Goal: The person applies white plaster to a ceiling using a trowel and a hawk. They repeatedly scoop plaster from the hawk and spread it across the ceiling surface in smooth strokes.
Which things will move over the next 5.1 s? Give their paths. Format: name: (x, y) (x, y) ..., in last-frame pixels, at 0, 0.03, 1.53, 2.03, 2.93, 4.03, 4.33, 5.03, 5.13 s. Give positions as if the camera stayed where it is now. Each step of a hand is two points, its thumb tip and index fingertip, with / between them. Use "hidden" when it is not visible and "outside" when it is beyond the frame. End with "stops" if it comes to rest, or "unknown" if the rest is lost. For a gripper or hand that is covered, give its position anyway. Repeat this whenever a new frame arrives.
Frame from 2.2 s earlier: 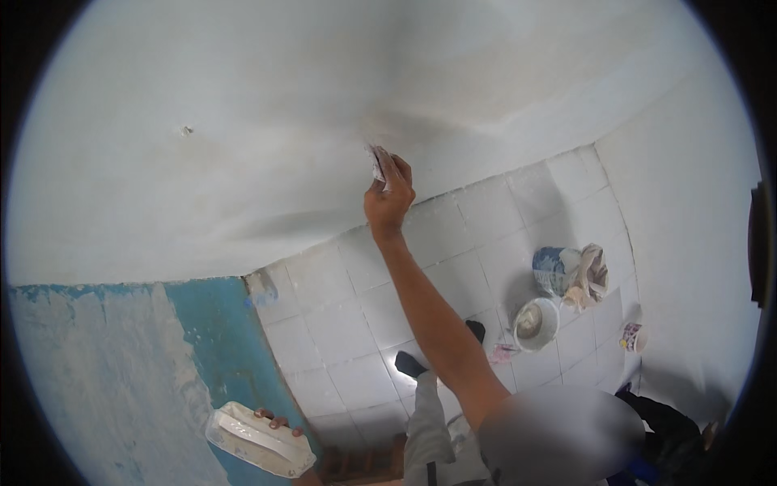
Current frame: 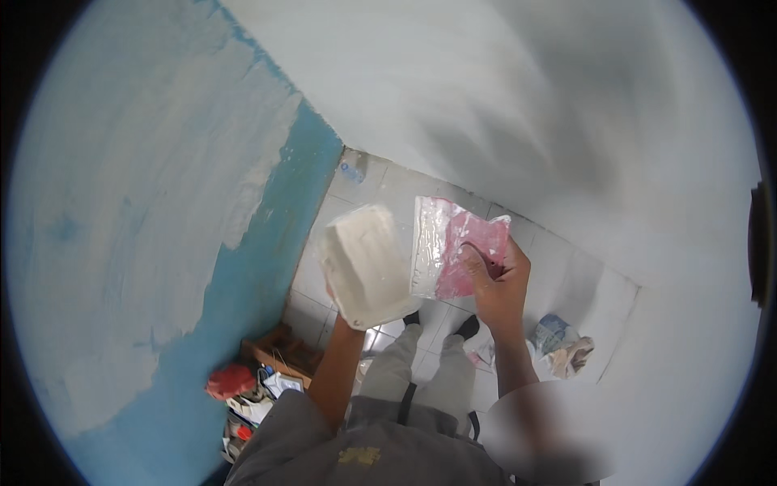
pink plastic plaster scraper: (456, 249) (450, 252) (426, 282) (467, 279) (511, 296) (536, 200) (531, 175) (567, 179) (561, 190)
white rectangular plastic plaster tray: (369, 267) (370, 269) (437, 283) (460, 274) (493, 275) (389, 224) (341, 224) (314, 230) (313, 235)
left hand: (319, 268)/(360, 238) (322, 266)/(361, 236) (376, 266)/(421, 239) (413, 258)/(454, 235) (451, 255)/(488, 231) (369, 212)/(407, 201) (323, 213)/(357, 202) (296, 220)/(329, 208) (294, 225)/(327, 213)
right hand: (467, 243)/(469, 229) (459, 246)/(462, 230) (435, 286)/(442, 271) (476, 278)/(483, 260) (521, 285)/(515, 274) (539, 205)/(540, 201) (535, 175)/(537, 176) (570, 186)/(572, 184) (564, 194)/(565, 192)

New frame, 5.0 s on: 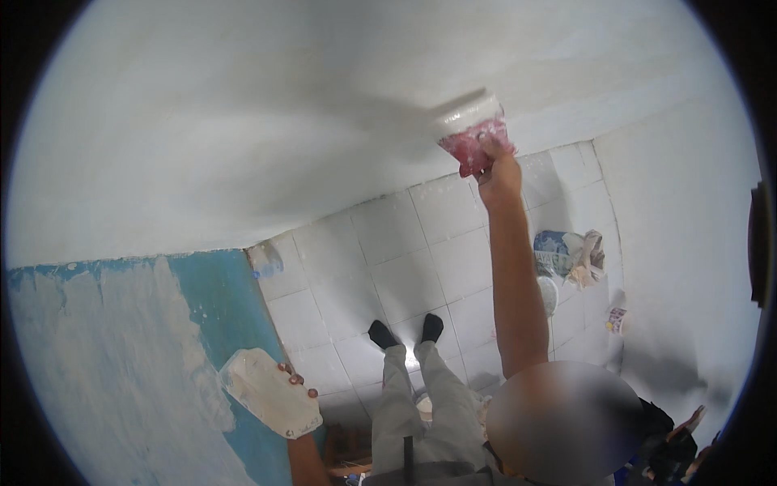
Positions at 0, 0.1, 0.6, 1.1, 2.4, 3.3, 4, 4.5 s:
pink plastic plaster scraper: (474, 132) (474, 145) (384, 169) (469, 123) (486, 134) (334, 147) (332, 155) (334, 156)
white rectangular plastic plaster tray: (271, 392) (274, 397) (278, 408) (282, 410) (268, 413) (274, 403) (266, 406) (262, 404)
left hand: (250, 395)/(265, 363) (252, 400)/(267, 368) (254, 412)/(264, 380) (263, 416)/(277, 388) (244, 416)/(258, 387) (242, 403)/(273, 380) (234, 405)/(263, 382) (231, 403)/(261, 384)
right hand: (483, 139)/(483, 133) (480, 148)/(480, 144) (380, 168)/(385, 158) (448, 125)/(445, 126) (474, 142)/(475, 146) (336, 166)/(345, 141) (342, 170)/(343, 152) (329, 170)/(335, 155)

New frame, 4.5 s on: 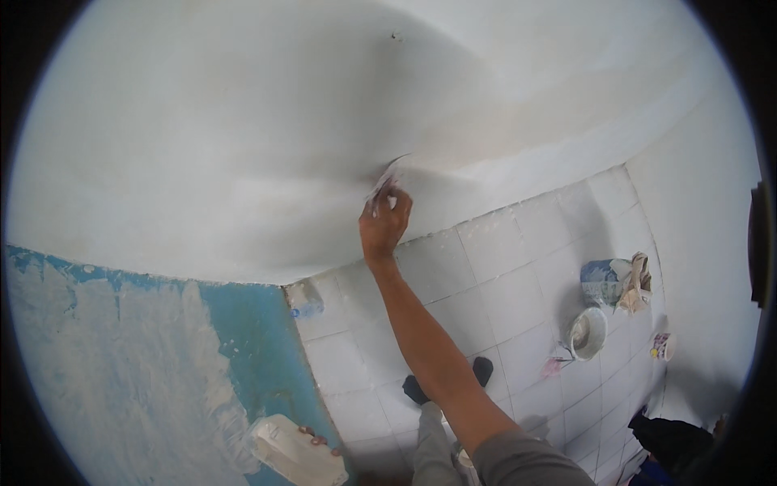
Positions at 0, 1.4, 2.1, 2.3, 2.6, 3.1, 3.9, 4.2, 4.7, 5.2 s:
pink plastic plaster scraper: (385, 185) (340, 227) (390, 207) (420, 206) (469, 171) (461, 157) (427, 168) (419, 192) (405, 203) (383, 233)
white rectangular plastic plaster tray: (296, 452) (280, 452) (277, 454) (273, 455) (271, 458) (262, 457) stops
left hand: (258, 447)/(297, 430) (243, 448)/(278, 430) (238, 454)/(273, 431) (238, 452)/(269, 431) (237, 453)/(268, 434) (237, 454)/(256, 434) stops
right hand: (380, 200)/(387, 184) (350, 235)/(346, 214) (394, 215)/(401, 208) (417, 210)/(424, 203) (467, 180)/(473, 171) (429, 176)/(445, 159) (431, 183)/(433, 161) (415, 198)/(416, 182) (406, 208)/(408, 190) (386, 233)/(388, 219)

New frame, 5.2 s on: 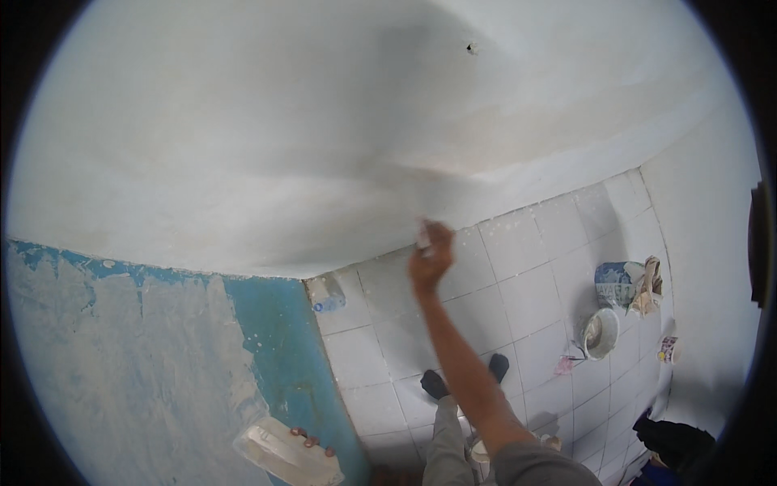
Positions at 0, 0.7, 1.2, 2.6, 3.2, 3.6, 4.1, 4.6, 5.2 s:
pink plastic plaster scraper: (422, 231) (437, 217) (425, 206) (623, 133) (548, 155) (623, 133) (625, 134) (627, 122) (581, 141)
white rectangular plastic plaster tray: (288, 453) (286, 460) (287, 461) (345, 455) (356, 464) (361, 463) (365, 450) (355, 460) (356, 453)
left hand: (262, 455)/(284, 430) (263, 458)/(284, 436) (263, 457)/(278, 438) (320, 458)/(328, 426) (326, 454)/(355, 440) (327, 457)/(359, 439) (338, 452)/(357, 423) (324, 451)/(353, 433) (328, 443)/(358, 428)
right hand: (425, 231)/(428, 217) (435, 222)/(437, 206) (433, 218)/(433, 201) (624, 144)/(623, 141) (552, 162)/(553, 151) (612, 141)/(612, 136) (621, 150)/(622, 146) (621, 130)/(625, 124) (585, 149)/(586, 139)

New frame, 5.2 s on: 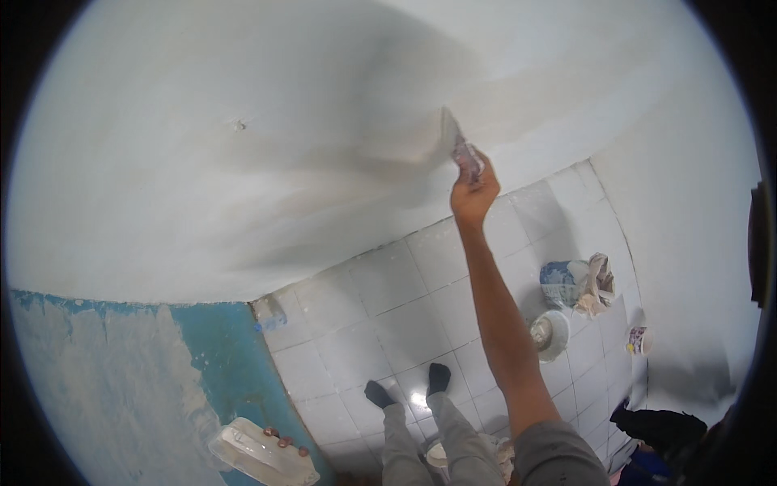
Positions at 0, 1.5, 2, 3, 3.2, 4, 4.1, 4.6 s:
pink plastic plaster scraper: (463, 149) (474, 165) (440, 169) (475, 145) (430, 159) (409, 160) (358, 187) (364, 195)
white rectangular plastic plaster tray: (265, 453) (275, 460) (280, 462) (260, 452) (251, 454) (232, 457) (229, 458) (232, 464)
left hand: (244, 444)/(263, 432) (251, 452)/(271, 438) (257, 450)/(275, 439) (245, 436)/(259, 432) (236, 440)/(249, 433) (214, 449)/(226, 437) (212, 451)/(224, 439) (214, 459)/(225, 446)
right hand: (468, 157)/(469, 146) (470, 172)/(472, 158) (443, 173)/(447, 164) (470, 159)/(476, 148) (429, 170)/(436, 153) (403, 178)/(410, 158) (359, 198)/(362, 180) (356, 205)/(356, 191)

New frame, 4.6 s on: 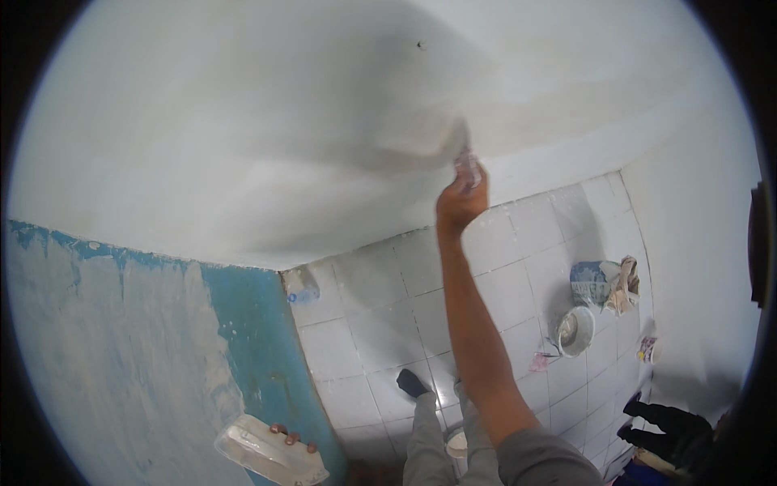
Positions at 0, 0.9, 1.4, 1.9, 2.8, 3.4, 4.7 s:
pink plastic plaster scraper: (466, 160) (446, 173) (459, 154) (509, 152) (469, 159) (446, 145) (424, 167)
right hand: (456, 169)/(459, 155) (441, 181)/(447, 173) (441, 169)/(457, 155) (502, 165)/(508, 159) (466, 169)/(468, 160) (431, 165)/(442, 139) (433, 167)/(435, 155)

